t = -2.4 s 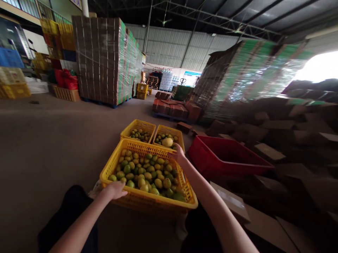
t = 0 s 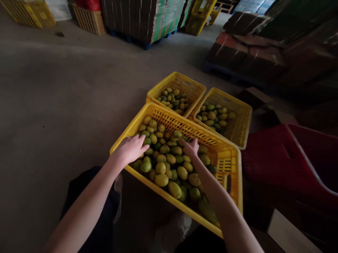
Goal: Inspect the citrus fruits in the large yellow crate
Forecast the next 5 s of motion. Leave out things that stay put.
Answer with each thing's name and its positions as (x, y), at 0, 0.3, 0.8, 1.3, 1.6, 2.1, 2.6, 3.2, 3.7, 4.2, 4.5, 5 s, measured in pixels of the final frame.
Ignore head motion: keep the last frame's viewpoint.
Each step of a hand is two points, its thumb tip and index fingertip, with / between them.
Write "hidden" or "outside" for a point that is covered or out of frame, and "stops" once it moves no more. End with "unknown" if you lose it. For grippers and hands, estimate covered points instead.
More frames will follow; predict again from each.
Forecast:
small green citrus fruit: hidden (167, 136) (128, 129) (127, 126) (138, 127) (172, 162) (191, 201) (175, 177) (190, 203) (184, 221) (168, 194) (168, 195)
pale yellow-green citrus fruit: hidden hidden hidden hidden (199, 155) (282, 224) (249, 247) (212, 209) (221, 235) outside (194, 226) (200, 226)
left hand: (149, 146)/(146, 141) (157, 126)/(165, 131) (124, 122)/(130, 118) (120, 120)/(127, 116) (130, 121)/(141, 119) (173, 143)/(187, 162) (205, 227)/(189, 182) (170, 177)/(175, 167) (187, 204)/(191, 195) (187, 212)/(187, 212) (166, 176)/(177, 201) (166, 175)/(177, 196)
right hand: (181, 139)/(187, 139) (170, 132)/(175, 135) (147, 152)/(149, 149) (149, 153)/(153, 148) (194, 157)/(198, 149) outside/(259, 197) outside/(245, 220) (215, 218)/(211, 189) outside/(229, 219) outside/(225, 217) (219, 220)/(189, 214) (223, 224)/(188, 216)

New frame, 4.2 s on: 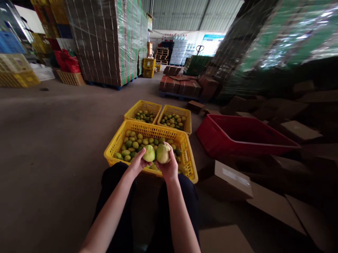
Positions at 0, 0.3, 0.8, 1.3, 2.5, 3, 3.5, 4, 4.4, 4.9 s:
small green citrus fruit: (149, 153) (144, 155) (145, 157) (145, 149) (149, 152) (148, 149) (143, 152) (143, 153) (141, 153) (140, 154)
pale yellow-green citrus fruit: (163, 153) (157, 159) (158, 156) (164, 153) (163, 153) (162, 153) (155, 156) (156, 157) (157, 160) (157, 157)
left hand: (147, 145)/(151, 152) (141, 146)/(149, 156) (141, 146)/(150, 156) (150, 151)/(142, 146) (151, 160)/(146, 146) (147, 153)/(144, 145) (143, 146)/(145, 147) (140, 145)/(144, 147) (136, 147)/(141, 148) (137, 147)/(141, 148)
right hand: (169, 148)/(162, 144) (163, 150)/(154, 156) (163, 149)/(154, 157) (161, 152)/(166, 148) (157, 159)/(166, 147) (157, 160)/(165, 148) (156, 152)/(154, 152) (161, 149)/(156, 152) stops

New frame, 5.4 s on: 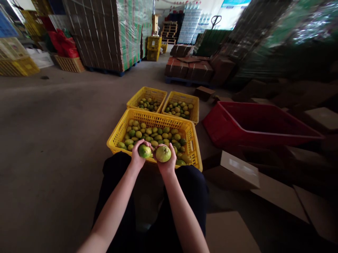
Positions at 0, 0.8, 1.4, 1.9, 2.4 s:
small green citrus fruit: (145, 150) (144, 146) (142, 147) (141, 159) (140, 162)
pale yellow-green citrus fruit: (163, 153) (163, 147) (163, 150) (163, 161) (161, 166)
left hand: (144, 138)/(145, 145) (141, 139)/(147, 138) (139, 140)/(143, 138) (139, 139)/(141, 151) (145, 143)/(143, 155)
right hand: (170, 142)/(161, 146) (167, 142)/(165, 142) (171, 141)/(162, 142) (169, 144)/(162, 153) (160, 151)/(158, 157)

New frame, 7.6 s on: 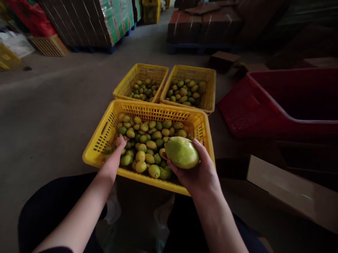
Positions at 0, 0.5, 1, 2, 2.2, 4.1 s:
large green citrus fruit: (182, 153) (168, 149) (153, 156) (124, 166) (119, 170) hidden
yellow lemon: hidden (124, 124) (93, 140) (100, 156) (93, 160) (121, 142)
left hand: (129, 138)/(127, 139) (121, 127)/(118, 123) (84, 132)/(96, 123) (90, 147)/(105, 146) (83, 148)/(96, 149) (117, 135)/(123, 135)
right hand: (190, 137)/(180, 139) (175, 135)/(168, 137) (162, 141)/(149, 143) (110, 172)/(122, 149) (106, 177)/(117, 152) unknown

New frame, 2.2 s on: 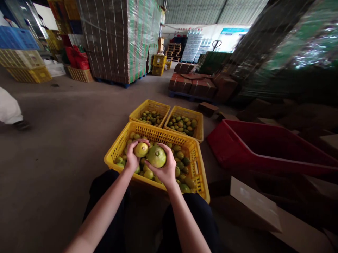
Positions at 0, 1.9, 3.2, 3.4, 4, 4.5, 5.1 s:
large green citrus fruit: (156, 156) hidden (164, 152) (164, 152) (165, 151) stops
yellow lemon: (141, 149) (150, 145) (151, 147) (150, 146) (151, 146) (150, 146) (151, 143)
left hand: (136, 142)/(145, 143) (149, 141)/(151, 142) (152, 145)/(151, 147) (151, 144)/(151, 148) (153, 146)/(151, 147) (152, 146)/(150, 147) (155, 150)/(150, 135)

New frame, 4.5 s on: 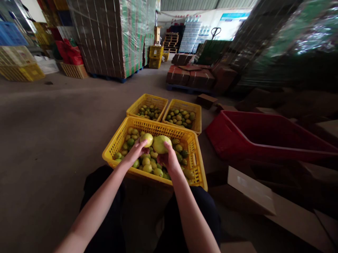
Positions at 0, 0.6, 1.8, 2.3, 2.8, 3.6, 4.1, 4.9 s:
large green citrus fruit: (163, 143) (163, 142) (162, 153) (165, 152) (165, 152) stops
yellow lemon: (147, 140) (148, 137) (145, 147) (142, 147) (139, 145) stops
left hand: (149, 139)/(147, 141) (151, 143)/(147, 129) (145, 135)/(149, 138) (134, 142)/(137, 141) (135, 142)/(139, 139) (134, 139)/(136, 138) (133, 141)/(135, 139) (134, 139)/(137, 136)

